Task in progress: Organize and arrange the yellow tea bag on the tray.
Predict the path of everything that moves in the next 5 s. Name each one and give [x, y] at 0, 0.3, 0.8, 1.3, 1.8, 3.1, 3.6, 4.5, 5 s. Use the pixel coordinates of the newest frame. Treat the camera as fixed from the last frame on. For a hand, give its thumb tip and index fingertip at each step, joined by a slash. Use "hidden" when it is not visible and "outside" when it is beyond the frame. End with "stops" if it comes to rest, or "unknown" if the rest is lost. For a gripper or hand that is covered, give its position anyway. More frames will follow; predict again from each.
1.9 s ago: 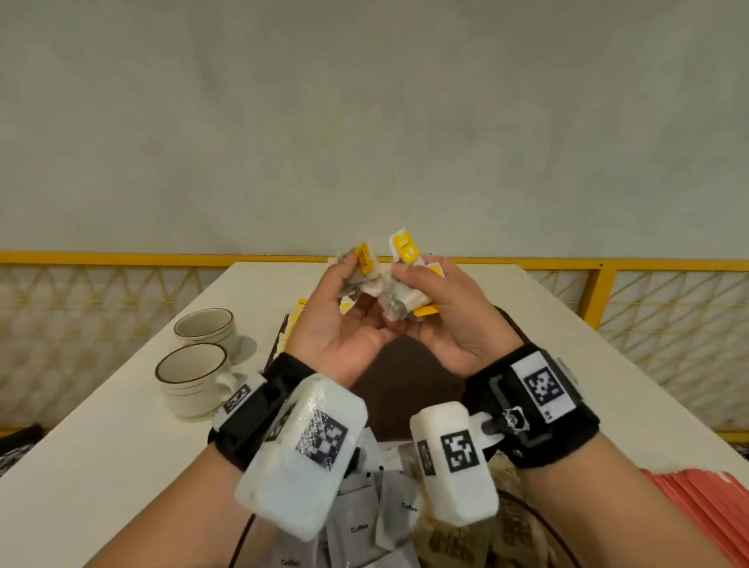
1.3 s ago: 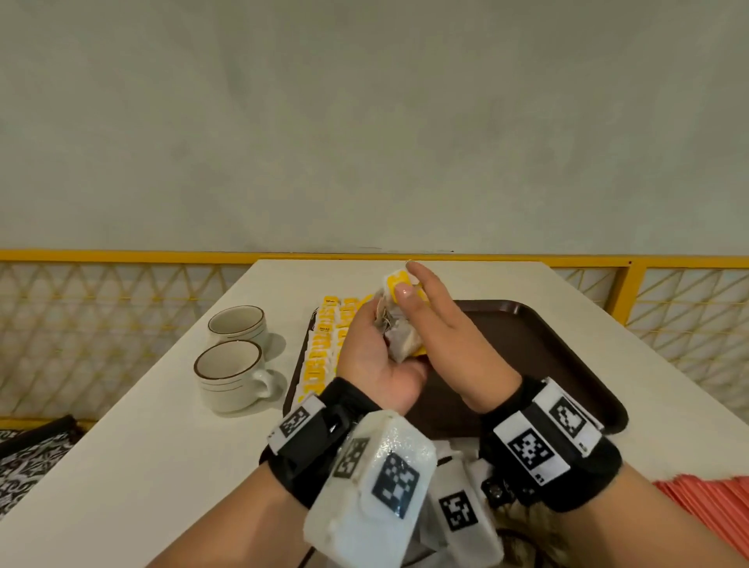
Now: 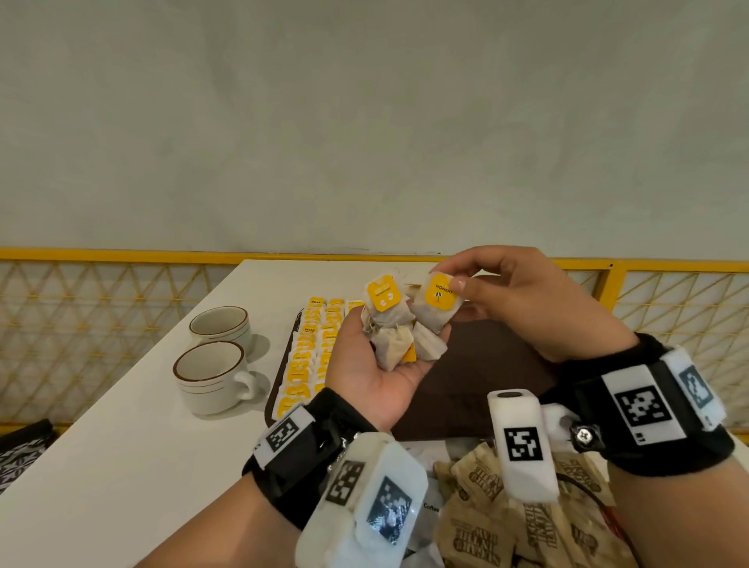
bunch of yellow-tagged tea bags: [398, 326] [395, 320] [390, 321] [389, 325] [389, 325] [386, 329] [405, 343] [411, 342] [395, 338]
tea bag with yellow tag: [437, 301] [473, 276] [424, 303] [422, 310] [427, 309] [432, 331] [435, 300] [481, 289] [446, 354]
left hand: [380, 290]/[416, 281] [368, 292]/[397, 284] [374, 291]/[404, 285] [382, 298]/[409, 294] [375, 296]/[408, 295] [391, 297]/[417, 298] [403, 306]/[418, 308] [407, 315]/[406, 308] [392, 306]/[418, 302]
right hand: [448, 280]/[430, 277] [481, 254]/[466, 229] [424, 294]/[426, 287] [416, 296]/[413, 292] [423, 289]/[416, 287] [424, 327]/[411, 292] [432, 291]/[428, 272] [481, 279]/[467, 262] [438, 352]/[419, 333]

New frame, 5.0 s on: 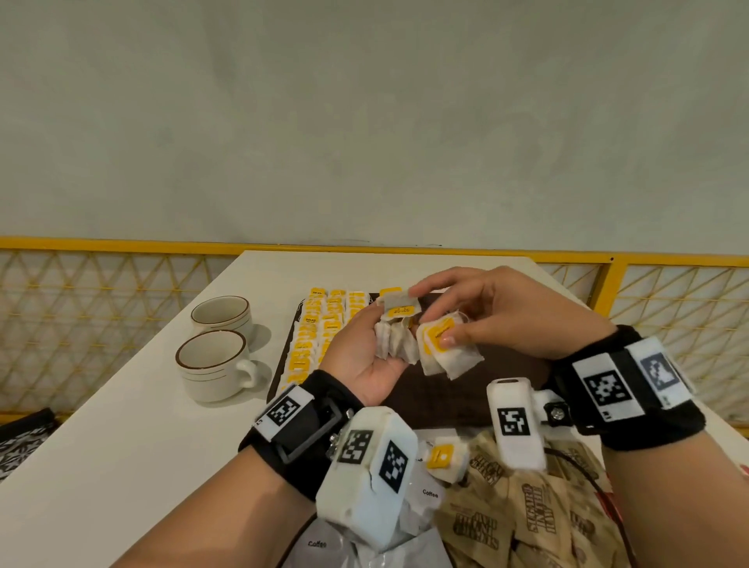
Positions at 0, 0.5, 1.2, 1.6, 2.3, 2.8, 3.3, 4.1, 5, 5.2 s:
bunch of yellow-tagged tea bags: [397, 328] [396, 332] [422, 363] [420, 354] [406, 369] [372, 324] [335, 296] [300, 280] [356, 309] [373, 320]
tea bag with yellow tag: [448, 343] [470, 295] [466, 314] [459, 314] [445, 325] [470, 303] [444, 315] [360, 353] [360, 353] hidden
tea bag with yellow tag: [445, 458] [445, 458] [445, 458] [445, 458] [445, 458] [445, 458] [445, 458] [445, 458] [428, 355] [429, 295]
left hand: [394, 295]/[419, 292] [388, 290]/[407, 304] [443, 317]/[448, 311] [439, 309]/[439, 314] [428, 319]/[432, 313] [384, 286]/[386, 279] [344, 263]/[347, 251] [303, 245]/[309, 233] [359, 274]/[372, 269] [376, 285]/[395, 275]
right hand: [440, 341]/[421, 322] [475, 292]/[467, 268] [464, 299]/[444, 287] [439, 306]/[433, 278] [434, 312]/[428, 290] [469, 283]/[462, 270] [439, 295]/[435, 285] [371, 327]/[368, 318] [430, 352]/[418, 332] [434, 288]/[425, 269]

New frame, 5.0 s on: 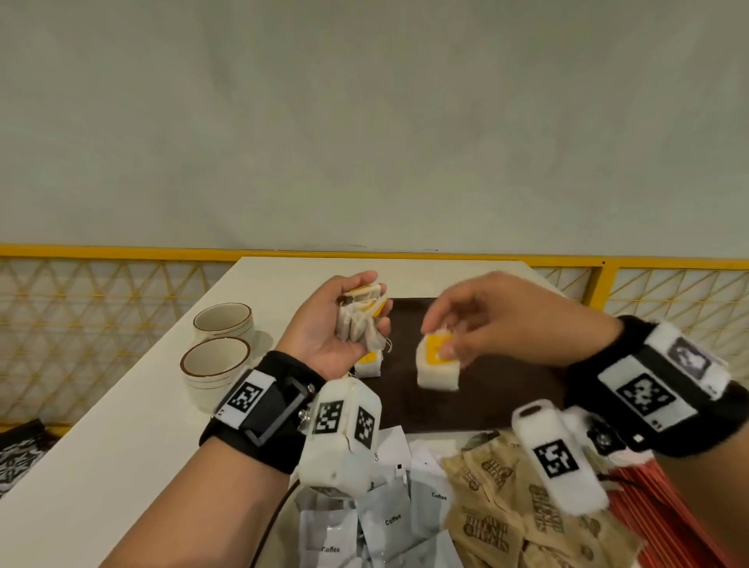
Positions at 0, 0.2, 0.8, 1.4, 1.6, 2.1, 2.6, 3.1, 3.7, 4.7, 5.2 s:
bunch of yellow-tagged tea bags: [363, 315] [380, 326] [401, 334] [396, 347] [395, 348] [398, 356] [384, 331] [391, 335] [378, 350] [378, 352] [381, 356]
tea bag with yellow tag: [438, 360] [438, 301] [446, 313] [427, 323] [427, 327] [425, 333] [478, 272] [435, 329] [466, 317] [437, 314] [431, 325]
left hand: [366, 280]/[379, 275] [383, 291]/[402, 281] [402, 283]/[421, 280] [406, 301]/[421, 302] [403, 297]/[421, 301] [403, 285]/[428, 304] [392, 296]/[403, 288] [411, 305]/[436, 309] [392, 306]/[398, 316] [408, 300]/[414, 307] [415, 318]/[418, 318]
right hand: [439, 356]/[427, 337] [443, 294]/[433, 276] [441, 296]/[434, 292] [412, 313]/[419, 308] [408, 317]/[415, 312] [403, 325]/[406, 317] [465, 266]/[464, 236] [415, 323]/[392, 299] [443, 299]/[436, 299] [427, 306]/[428, 280] [429, 313]/[425, 282]

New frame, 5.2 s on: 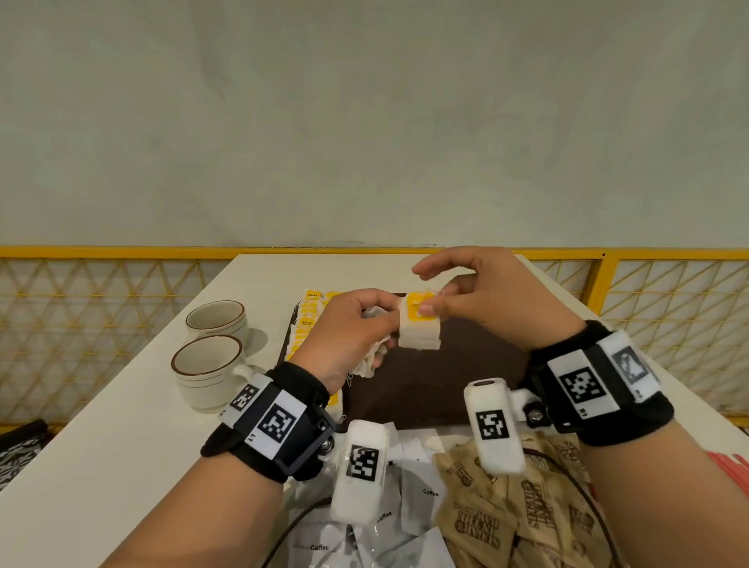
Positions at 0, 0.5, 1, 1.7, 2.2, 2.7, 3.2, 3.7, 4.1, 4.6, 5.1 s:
bunch of yellow-tagged tea bags: [371, 353] [361, 328] [363, 323] [375, 335] [375, 344] [371, 348] [377, 345] [363, 319] [379, 301] [389, 279] [394, 319]
tea bag with yellow tag: [420, 320] [430, 313] [415, 321] [420, 323] [442, 320] [449, 309] [419, 318] [396, 338] [417, 312] [452, 315] [421, 323]
left hand: [405, 314]/[408, 313] [370, 278]/[392, 288] [362, 292]/[360, 279] [373, 311]/[387, 304] [404, 288]/[416, 304] [398, 299]/[405, 299] [401, 303]/[411, 302] [363, 280]/[377, 285] [374, 291]/[388, 276] [381, 297]/[387, 270] [403, 323]/[418, 318]
right hand: [418, 308]/[414, 276] [426, 301]/[419, 289] [413, 312]/[407, 299] [415, 312]/[411, 301] [439, 304]/[428, 288] [440, 300]/[432, 275] [411, 308]/[404, 285] [388, 327]/[384, 312] [410, 301]/[407, 291] [450, 305]/[436, 284] [414, 311]/[407, 299]

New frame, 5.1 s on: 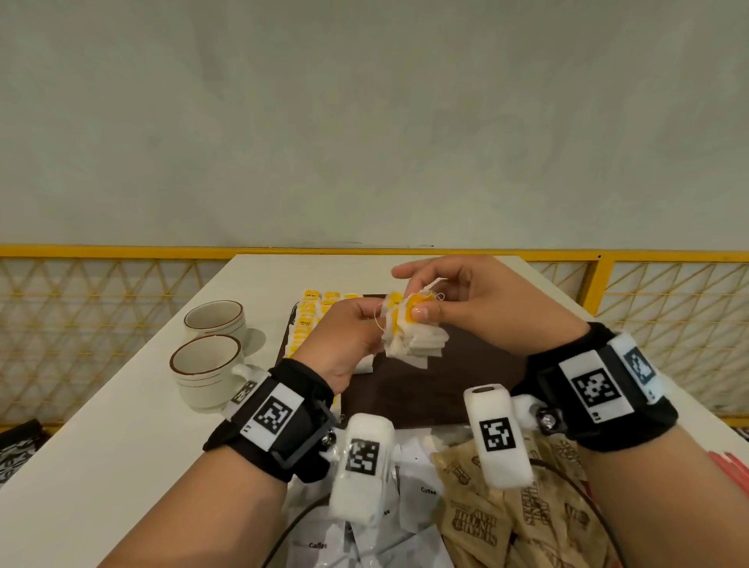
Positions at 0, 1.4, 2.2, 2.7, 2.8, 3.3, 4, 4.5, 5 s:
tea bag with yellow tag: [420, 323] [369, 390] [359, 393] stops
left hand: [402, 323]/[417, 318] [351, 360]/[351, 361] [353, 382]/[349, 383] [351, 380]/[350, 372] [349, 387]/[349, 378] [345, 336]/[346, 335] [349, 320]/[351, 325] [347, 321]/[351, 321] [340, 319]/[346, 315]
right hand: [412, 311]/[406, 299] [402, 407]/[386, 404] [399, 389]/[373, 386] [393, 394]/[375, 392] [392, 397]/[376, 395] [375, 347]/[370, 335] [366, 337]/[363, 328] [367, 341]/[358, 325] [370, 341]/[365, 324]

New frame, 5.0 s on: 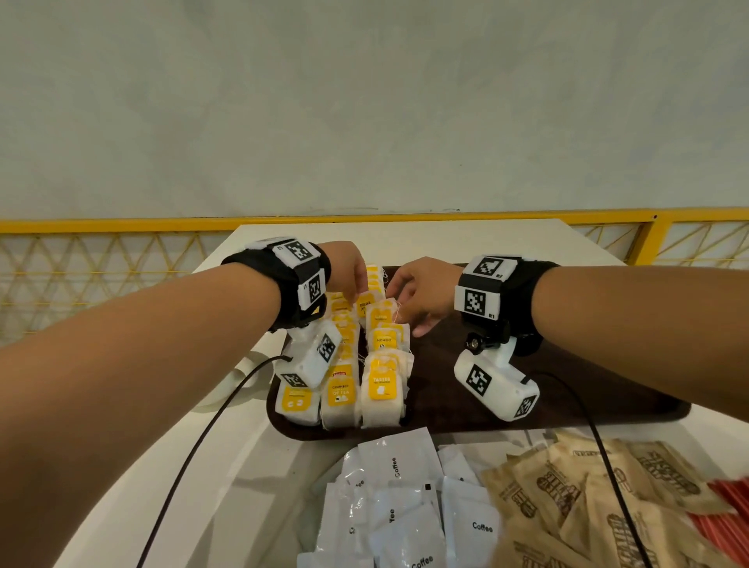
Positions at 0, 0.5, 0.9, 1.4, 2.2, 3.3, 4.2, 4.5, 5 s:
tea bag with yellow tag: [386, 338] [386, 338] [386, 338] [386, 338] [378, 340] [368, 355] hidden hidden hidden
left hand: [357, 296]/[364, 291] [368, 290]/[352, 297] [370, 311]/[362, 304] [366, 309]/[356, 299] [371, 314]/[372, 306] [374, 332]/[371, 329] [372, 353]/[368, 349] [374, 354]/[372, 347] [375, 335]/[370, 324]
right hand: [394, 323]/[387, 302] [389, 325]/[384, 309] [394, 322]/[398, 312] [392, 310]/[400, 316] [406, 344]/[389, 328] [383, 353]/[377, 337] [390, 366]/[384, 338] [387, 362]/[391, 340] [404, 392]/[401, 367]

